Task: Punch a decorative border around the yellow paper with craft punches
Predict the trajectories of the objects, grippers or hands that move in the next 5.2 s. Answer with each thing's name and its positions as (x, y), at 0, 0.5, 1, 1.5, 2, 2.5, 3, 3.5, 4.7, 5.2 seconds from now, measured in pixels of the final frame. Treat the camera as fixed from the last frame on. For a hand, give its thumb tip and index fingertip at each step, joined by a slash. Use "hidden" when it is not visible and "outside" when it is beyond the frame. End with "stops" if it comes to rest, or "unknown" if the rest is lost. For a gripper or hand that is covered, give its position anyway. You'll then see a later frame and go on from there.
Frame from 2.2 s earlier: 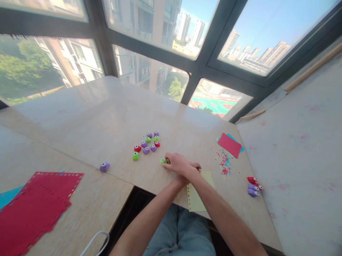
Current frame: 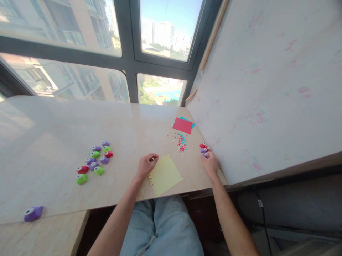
purple craft punch: (207, 155) (199, 161) (180, 160) (174, 157) (173, 158) (172, 158) (172, 158) (171, 158) stops
right hand: (203, 155)/(204, 154) (197, 162)/(199, 157) (181, 163)/(179, 159) (176, 159)/(174, 157) (176, 160)/(174, 157) (176, 160)/(174, 157) (176, 160)/(174, 156) (175, 161)/(173, 157) stops

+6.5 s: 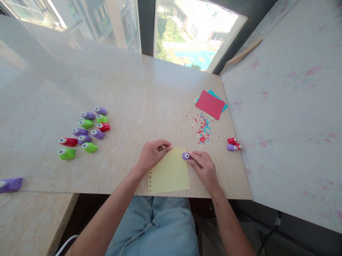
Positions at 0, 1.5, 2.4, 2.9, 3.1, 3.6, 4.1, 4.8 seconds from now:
right hand: (190, 161)/(187, 153) (190, 162)/(187, 155) (189, 160)/(187, 154) (194, 160)/(195, 155) (197, 156)/(198, 163) (189, 154)/(195, 166) (187, 155)/(195, 165) (186, 155)/(195, 166)

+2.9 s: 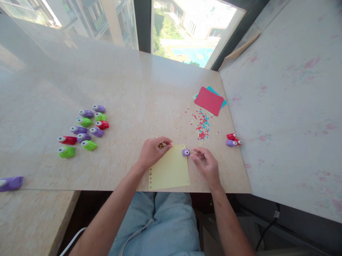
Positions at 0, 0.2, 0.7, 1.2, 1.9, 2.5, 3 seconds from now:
purple craft punch: (186, 152) (186, 152) (185, 153) (185, 153) (185, 153) (186, 154) (193, 150)
right hand: (193, 156)/(194, 151) (197, 151)/(197, 159) (189, 150)/(195, 161) (186, 151)/(195, 161) (186, 151)/(195, 161) (187, 151)/(193, 162) (191, 155)/(193, 150)

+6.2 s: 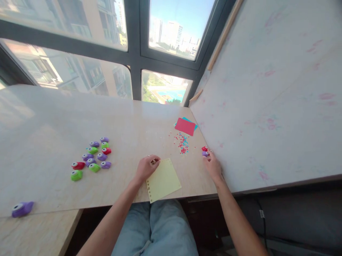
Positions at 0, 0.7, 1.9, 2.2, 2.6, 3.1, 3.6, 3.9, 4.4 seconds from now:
purple craft punch: (205, 154) (195, 159) (174, 158) (174, 158) (173, 159) (172, 163) stops
right hand: (205, 157)/(207, 151) (194, 161)/(191, 157) (175, 160)/(172, 156) (175, 160)/(172, 157) (174, 161)/(172, 158) (174, 165)/(172, 159) stops

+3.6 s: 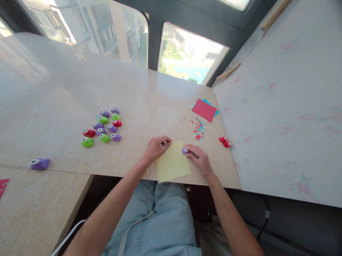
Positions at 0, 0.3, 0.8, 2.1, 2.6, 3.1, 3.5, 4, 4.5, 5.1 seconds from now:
purple craft punch: (185, 151) (184, 150) (185, 149) (185, 149) (185, 149) (184, 150) (184, 150) (185, 150) (184, 150) (191, 147)
right hand: (187, 154)/(185, 148) (186, 153)/(184, 147) (186, 153)/(184, 147) (187, 147)/(192, 155) (186, 147)/(191, 156) (184, 147)/(190, 156) (184, 147)/(190, 156) (184, 148)/(190, 157) (195, 145)/(195, 154) (189, 149)/(191, 147)

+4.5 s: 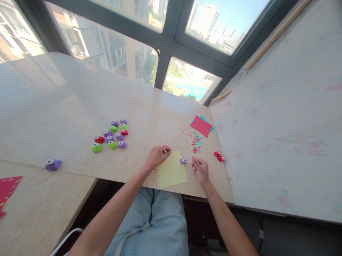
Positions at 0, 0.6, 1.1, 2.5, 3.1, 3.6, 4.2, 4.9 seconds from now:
purple craft punch: (183, 161) (189, 159) (198, 159) (138, 146) (130, 125) stops
left hand: (170, 152)/(171, 152) (169, 151)/(171, 151) (169, 151)/(171, 151) (167, 144)/(165, 141) (170, 153)/(172, 156) unknown
right hand: (193, 157)/(193, 165) (187, 160)/(189, 158) (198, 159)/(199, 158) (132, 149)/(137, 147) (133, 142)/(133, 136) (148, 144)/(147, 139) (215, 156)/(218, 151) (210, 153)/(212, 149)

